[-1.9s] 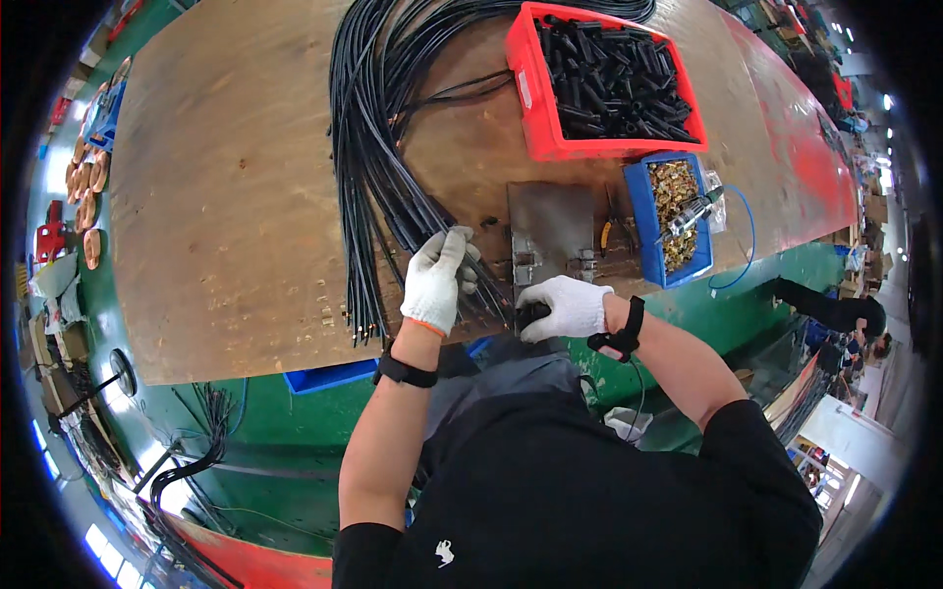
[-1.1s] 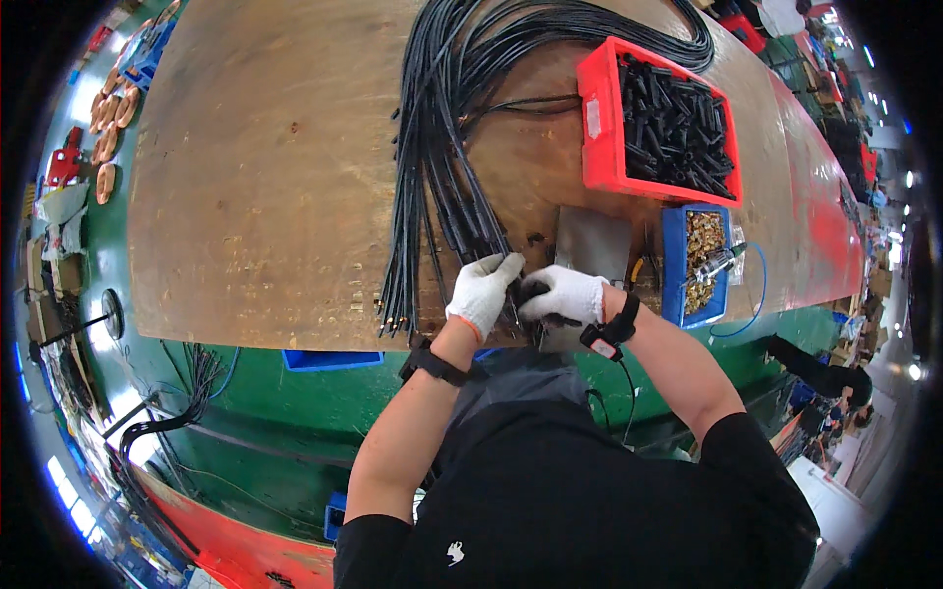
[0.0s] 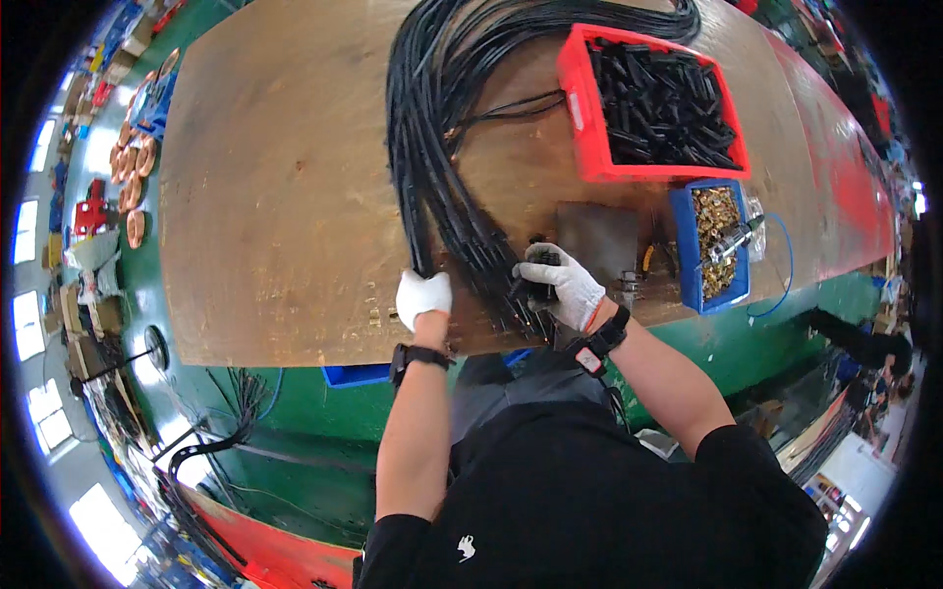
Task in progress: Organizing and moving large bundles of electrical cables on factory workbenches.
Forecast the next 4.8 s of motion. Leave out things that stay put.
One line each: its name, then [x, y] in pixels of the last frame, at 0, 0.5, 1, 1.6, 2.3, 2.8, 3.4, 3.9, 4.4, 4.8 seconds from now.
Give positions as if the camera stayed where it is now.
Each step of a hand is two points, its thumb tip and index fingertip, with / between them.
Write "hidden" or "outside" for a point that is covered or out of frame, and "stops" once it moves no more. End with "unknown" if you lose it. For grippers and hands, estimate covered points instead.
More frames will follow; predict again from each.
bundle of long black cables: [418, 115] [436, 94] [423, 111] [416, 118] [416, 121] [411, 128] [414, 122] [418, 110] [416, 109] [410, 120]
handful of black plastic sleeves: [541, 275] [528, 283] [529, 340] [528, 344] [474, 226] [517, 343] [525, 363] [540, 348] [510, 352] [507, 331]
left hand: [438, 276]/[423, 280] [465, 266]/[470, 262] [466, 280]/[464, 269] [475, 280]/[472, 267] [430, 283]/[437, 276] [460, 279]/[459, 270] [469, 275]/[465, 267] [475, 268]/[470, 261] [472, 270]/[468, 263] [464, 273]/[461, 270]
right hand: [524, 266]/[527, 254] [512, 273]/[516, 265] [518, 359]/[512, 340] [510, 360]/[513, 351] [457, 232]/[465, 230] [504, 363]/[502, 338] [510, 384]/[507, 354] [524, 358]/[530, 339] [493, 351]/[491, 344] [495, 347]/[500, 311]

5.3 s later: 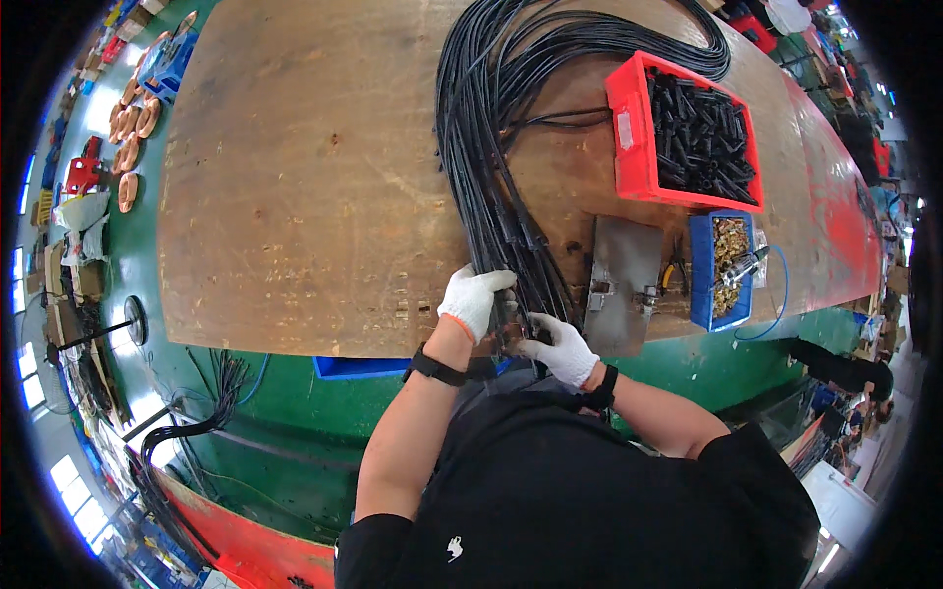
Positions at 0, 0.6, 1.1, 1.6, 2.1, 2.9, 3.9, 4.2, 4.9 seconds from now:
bundle of long black cables: [470, 115] [470, 100] [467, 105] [467, 112] [468, 109] [476, 108] [521, 51] [527, 49] [494, 55]
handful of black plastic sleeves: [536, 334] [543, 326] [521, 225] [543, 318] [545, 333] hidden hidden hidden hidden
left hand: [511, 274]/[507, 272] [513, 270]/[509, 268] [468, 266]/[472, 265] [488, 268]/[492, 265] [499, 266]/[497, 259] [462, 248]/[475, 256] [462, 259]/[471, 268] [470, 258]/[479, 270] [455, 254]/[472, 257]
right hand: [521, 347]/[524, 315] [526, 325]/[523, 325] [514, 218]/[508, 210] [537, 330]/[529, 313] [534, 351]/[530, 336] [477, 232]/[492, 219] [658, 164]/[654, 145] [654, 154]/[651, 140] [673, 138]/[679, 118]

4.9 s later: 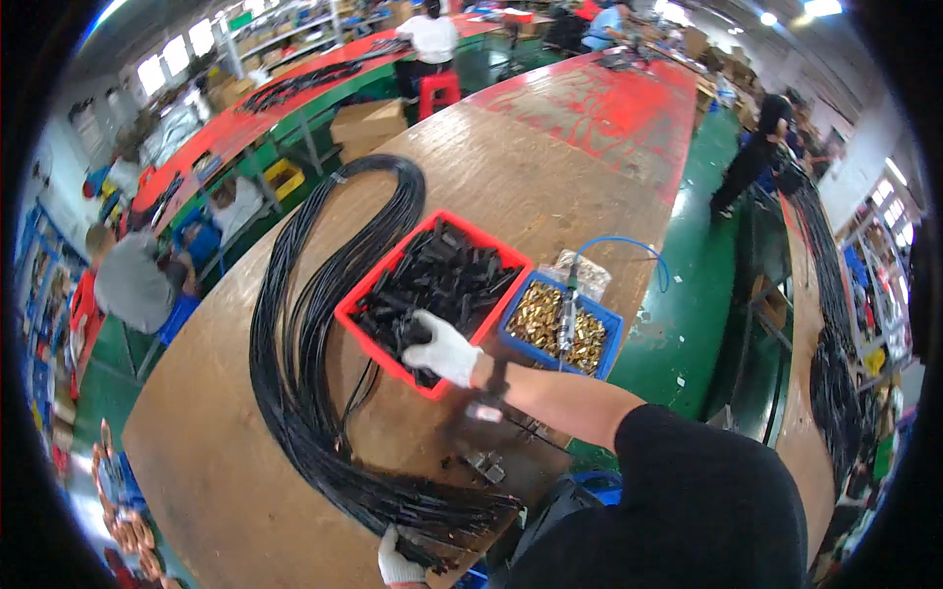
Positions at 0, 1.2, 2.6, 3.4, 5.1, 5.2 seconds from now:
bundle of long black cables: [292, 398] [308, 446] [313, 445] [314, 446] stops
handful of black plastic sleeves: [417, 342] [412, 511] [498, 510] [501, 506] [442, 491] [474, 500]
left hand: [387, 527]/[399, 519] [395, 518]/[403, 512] [413, 501]/[417, 499] [417, 503]/[418, 501] [410, 518]/[413, 508] [409, 513]/[410, 506]
right hand: [407, 356]/[401, 331] [423, 519]/[400, 511] [506, 532]/[491, 520] [506, 527]/[493, 520] [440, 512]/[435, 494] [476, 522]/[467, 505]

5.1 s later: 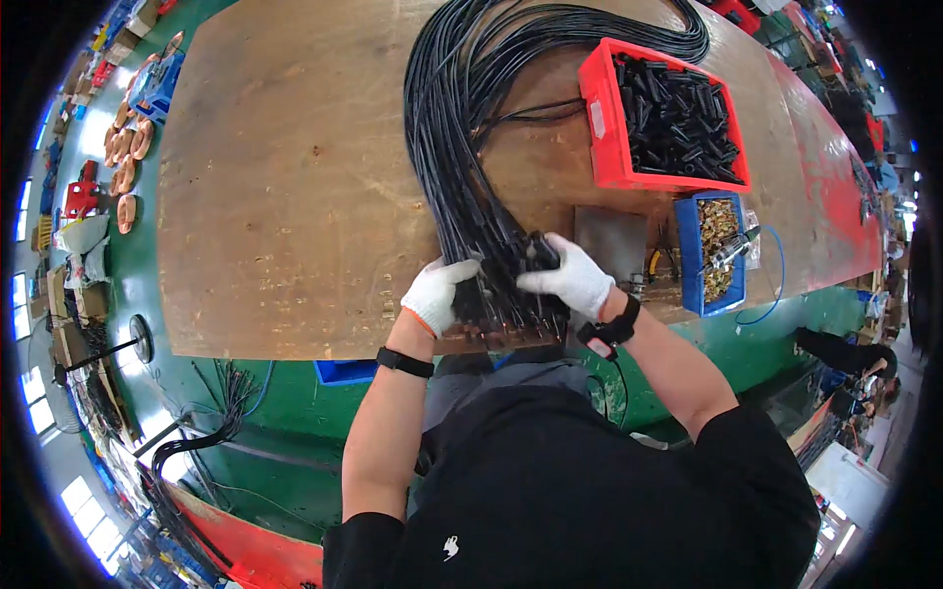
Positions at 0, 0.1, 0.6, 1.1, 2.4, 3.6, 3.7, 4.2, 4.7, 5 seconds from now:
handful of black plastic sleeves: [541, 262] [559, 299] [559, 320] [563, 336] [512, 261] [548, 317] [541, 300] [490, 203] [522, 235] [508, 244]
left hand: [475, 262]/[482, 255] [480, 257]/[482, 251] [491, 250]/[489, 246] [501, 257]/[494, 249] [474, 244]/[477, 253] [490, 255]/[494, 246] [496, 256]/[497, 248] [468, 251]/[474, 250] [485, 249]/[492, 244] [477, 250]/[485, 251]
right hand: [522, 282]/[526, 259] [542, 321]/[543, 297] [549, 348]/[543, 323] [539, 331]/[536, 325] [499, 276]/[496, 253] [532, 334]/[538, 318] [524, 316]/[530, 305] [467, 215]/[480, 213] [498, 242]/[499, 230] [480, 241]/[475, 247]

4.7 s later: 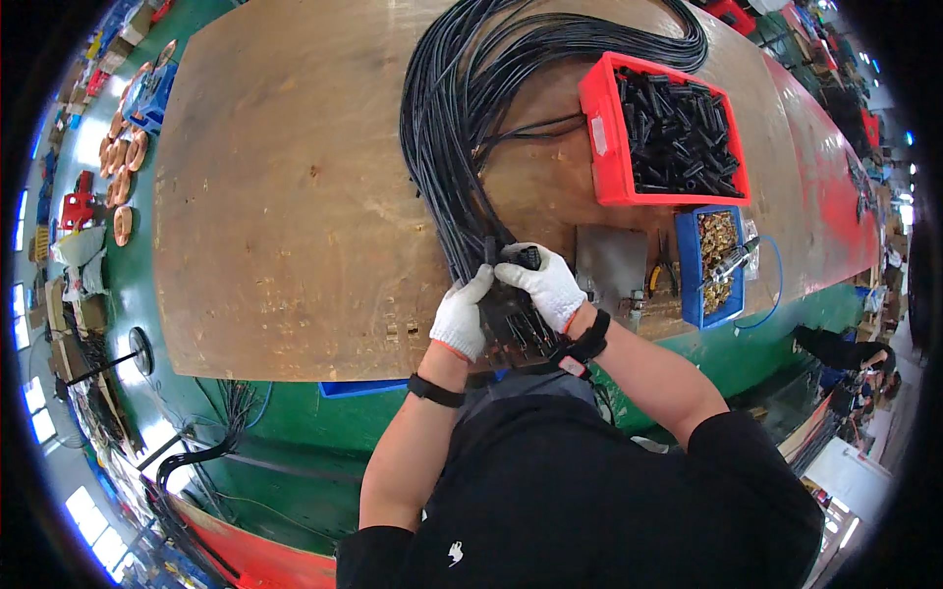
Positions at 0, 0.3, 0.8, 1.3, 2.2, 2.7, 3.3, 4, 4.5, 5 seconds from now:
handful of black plastic sleeves: [525, 259] [511, 268] [553, 333] [559, 344] [498, 248] [556, 320] [531, 294] [534, 285] [580, 337] [569, 330]
left hand: [487, 273]/[494, 267] [480, 275]/[487, 274] [483, 274]/[484, 274] [494, 277]/[492, 269] [472, 267]/[486, 268] [494, 271]/[495, 263] [501, 268]/[500, 264] [476, 269]/[484, 264] [493, 258]/[498, 259] [510, 267]/[511, 265]
right hand: [501, 267]/[501, 253] [483, 267]/[478, 272] [543, 353]/[542, 330] [545, 366]/[542, 358] [481, 254]/[478, 253] [544, 341]/[541, 316] [517, 304]/[518, 293] [519, 305]/[511, 283] [571, 358]/[559, 332] [556, 347]/[549, 331]

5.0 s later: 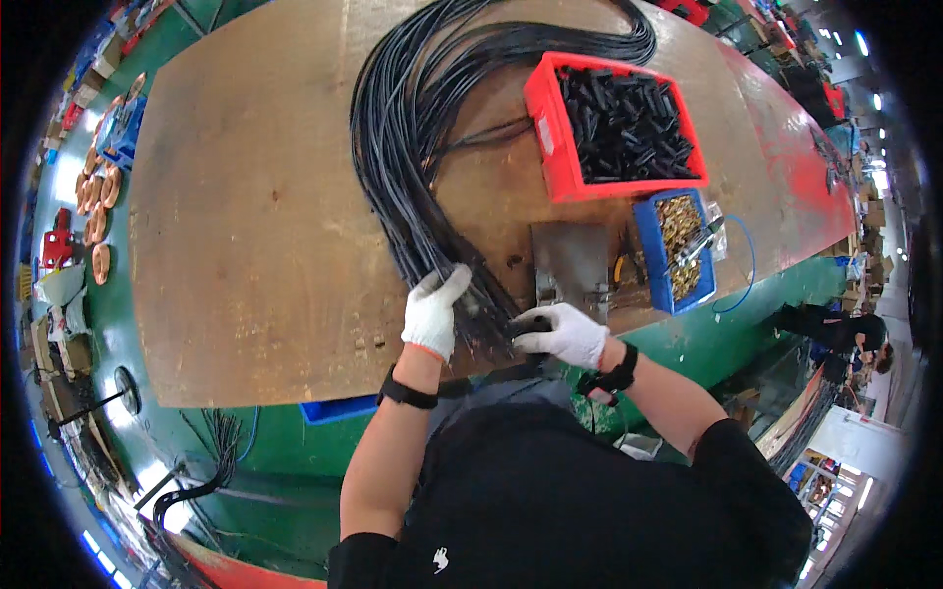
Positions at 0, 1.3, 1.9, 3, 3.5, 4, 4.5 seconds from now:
bundle of long black cables: [390, 150] [402, 142] [390, 128] [392, 129] [374, 122] [387, 39] [425, 37]
left hand: [464, 271]/[466, 269] [446, 258]/[446, 249] [412, 305]/[412, 302] [458, 315]/[445, 295] [360, 323]/[371, 319] [216, 291]/[221, 290] [158, 453]/[156, 431]
right hand: [518, 345]/[511, 330] [509, 350]/[499, 329] [430, 259]/[445, 236] [424, 275]/[423, 259] [333, 299]/[364, 259] [463, 168]/[464, 186] [400, 99]/[382, 122]

